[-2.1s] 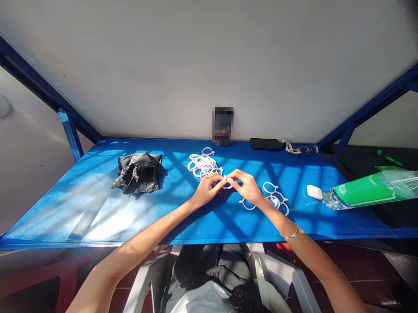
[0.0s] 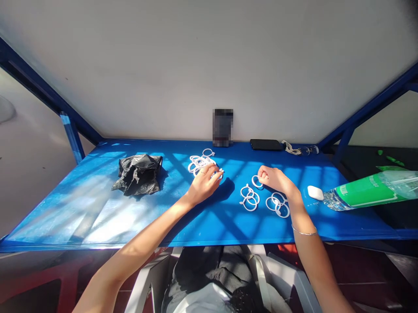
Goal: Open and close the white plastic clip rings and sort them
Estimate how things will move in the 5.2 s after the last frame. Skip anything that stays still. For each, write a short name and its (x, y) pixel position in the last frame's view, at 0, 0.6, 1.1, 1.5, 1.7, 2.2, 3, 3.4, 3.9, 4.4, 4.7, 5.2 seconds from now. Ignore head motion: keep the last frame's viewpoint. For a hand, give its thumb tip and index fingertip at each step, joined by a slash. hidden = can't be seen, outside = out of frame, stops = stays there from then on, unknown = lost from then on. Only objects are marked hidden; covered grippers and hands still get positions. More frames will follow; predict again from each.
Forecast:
white plastic clip ring: (246, 192) (246, 192) hidden hidden hidden (247, 192) (226, 181) (227, 178) (227, 181) (228, 184) (226, 179) (215, 185)
white plastic clip ring: (257, 182) (230, 187) (229, 190) (227, 193) (227, 189) (217, 174) hidden hidden hidden hidden hidden hidden
white plastic clip ring: (253, 198) (253, 198) (253, 198) (253, 198) (253, 198) (253, 198) (253, 198) (253, 198) (253, 198) (253, 198) (253, 198) (243, 184)
left hand: (220, 179)/(224, 176) (233, 189)/(231, 192) (229, 182)/(227, 194) (226, 185)/(216, 192) (224, 181)/(214, 190) (209, 168)/(210, 171) (227, 179)/(225, 186) (229, 177)/(225, 184) (230, 180)/(218, 186) (229, 180)/(216, 187) (225, 177)/(218, 190) (212, 170)/(215, 169)
right hand: (260, 179)/(261, 180) (230, 181)/(229, 184) (227, 185)/(229, 189) (228, 187)/(233, 193) (230, 186)/(233, 191) (242, 202)/(241, 195) (228, 180)/(231, 180) (228, 175)/(232, 182) (225, 174)/(238, 187) (228, 175)/(239, 188) (233, 176)/(230, 184) (243, 182)/(237, 178)

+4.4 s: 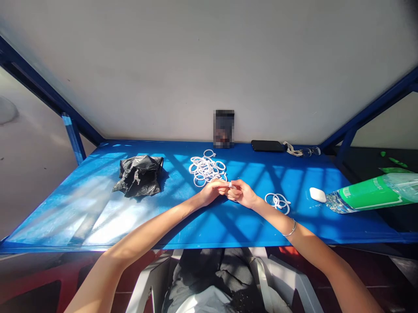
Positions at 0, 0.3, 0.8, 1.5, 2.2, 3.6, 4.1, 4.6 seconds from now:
white plastic clip ring: (229, 185) (227, 181) (216, 186) hidden hidden hidden hidden hidden
white plastic clip ring: (253, 200) (253, 200) (244, 186) (235, 184) (231, 185) (215, 186) stops
white plastic clip ring: (251, 209) (251, 209) (251, 209) (251, 209) (251, 209) (249, 186) (228, 208) (237, 220)
left hand: (231, 181)/(217, 188) (227, 178)/(219, 192) (213, 172)/(216, 170) (229, 186)/(229, 184) (233, 186)/(227, 196) (198, 178)/(203, 174) (228, 199)/(227, 205) (236, 216)/(232, 233)
right hand: (229, 176)/(240, 190) (234, 178)/(232, 185) (244, 184)/(239, 179) (233, 178)/(231, 180) (230, 182)/(233, 190) (244, 185)/(250, 189) unknown

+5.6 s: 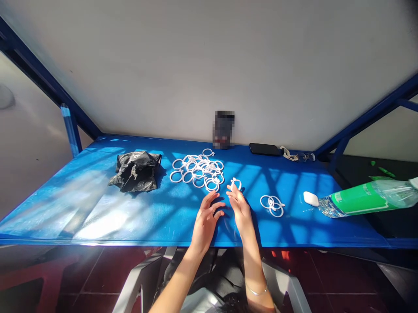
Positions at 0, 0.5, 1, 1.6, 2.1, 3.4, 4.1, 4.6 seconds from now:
white plastic clip ring: (236, 184) (228, 181) stops
white plastic clip ring: (274, 203) (274, 203) (247, 200) (228, 199) (227, 210) (210, 185) stops
white plastic clip ring: (276, 210) (276, 210) (276, 210) (276, 210) (276, 210) (276, 210) (244, 197) (226, 202)
left hand: (214, 205)/(216, 193) (215, 206)/(217, 209) (226, 208)/(229, 204) (223, 197)/(221, 191) (228, 201)/(226, 195) (209, 200)/(214, 187) (212, 196)/(215, 190) (222, 199)/(223, 201)
right hand: (229, 196)/(228, 185) (254, 202)/(255, 193) (243, 200)/(238, 190) (235, 201)/(235, 194) unknown

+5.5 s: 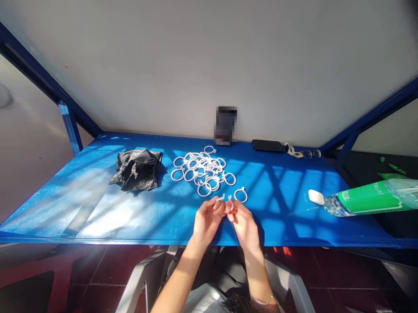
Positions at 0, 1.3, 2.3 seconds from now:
white plastic clip ring: (227, 203) (203, 189) (203, 189)
white plastic clip ring: (240, 196) (238, 209) (230, 209)
left hand: (217, 199)/(212, 209) (233, 206)/(235, 214) (224, 204)/(219, 216)
right hand: (237, 204)/(233, 209) (245, 206)/(240, 217) (240, 206)/(235, 212)

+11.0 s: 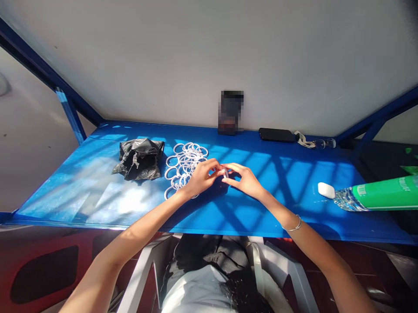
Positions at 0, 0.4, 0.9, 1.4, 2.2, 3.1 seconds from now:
white plastic clip ring: (226, 174) (227, 175) (259, 159) (254, 165) stops
white plastic clip ring: hidden hidden (207, 179) (216, 180) (238, 183) (232, 172)
left hand: (226, 170)/(222, 174) (228, 172)/(222, 177) (209, 174)/(210, 170) (216, 171)/(214, 173) (229, 173)/(222, 178) (226, 174)/(222, 179)
right hand: (221, 179)/(219, 167) (223, 179)/(219, 170) (253, 159)/(255, 155) (238, 166)/(236, 158) (231, 171)/(238, 182) (226, 175)/(223, 163)

